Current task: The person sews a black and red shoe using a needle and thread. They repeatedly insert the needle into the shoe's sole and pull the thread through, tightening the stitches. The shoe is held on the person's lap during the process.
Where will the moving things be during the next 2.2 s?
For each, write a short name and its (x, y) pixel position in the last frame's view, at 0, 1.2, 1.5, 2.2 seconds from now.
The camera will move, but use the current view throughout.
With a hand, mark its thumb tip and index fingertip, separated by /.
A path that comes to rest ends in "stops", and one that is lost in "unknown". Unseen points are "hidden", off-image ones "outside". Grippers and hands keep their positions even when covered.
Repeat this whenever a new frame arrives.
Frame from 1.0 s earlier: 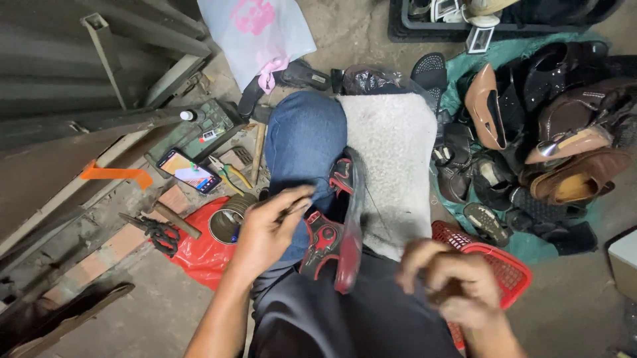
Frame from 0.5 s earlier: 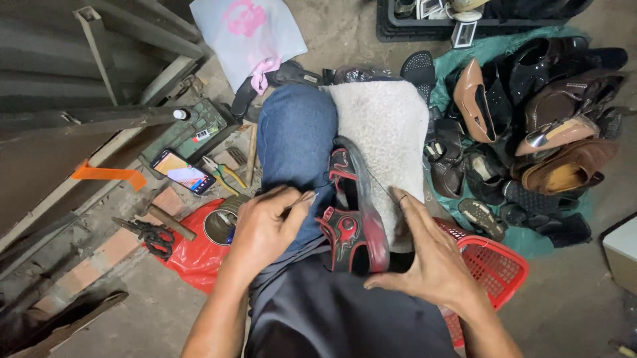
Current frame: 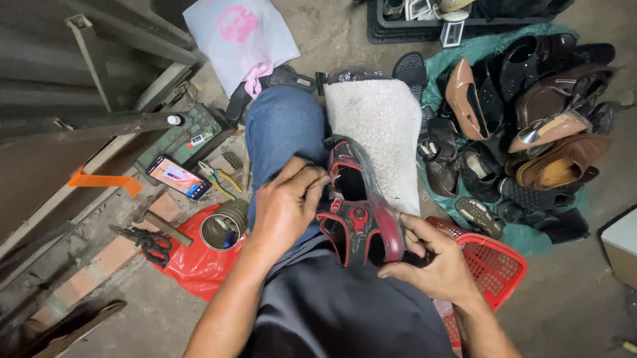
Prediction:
black and red sandal: (360, 207) (327, 183) (327, 183) (353, 183)
thin black thread with needle: (390, 207) (371, 139) (349, 147) (384, 143)
left hand: (324, 180)/(328, 177) (239, 175)/(237, 168) (301, 159)/(307, 154) (319, 179)/(340, 152)
right hand: (382, 271)/(396, 215) (426, 148)/(437, 139) (356, 150)/(359, 147) (482, 121)/(477, 139)

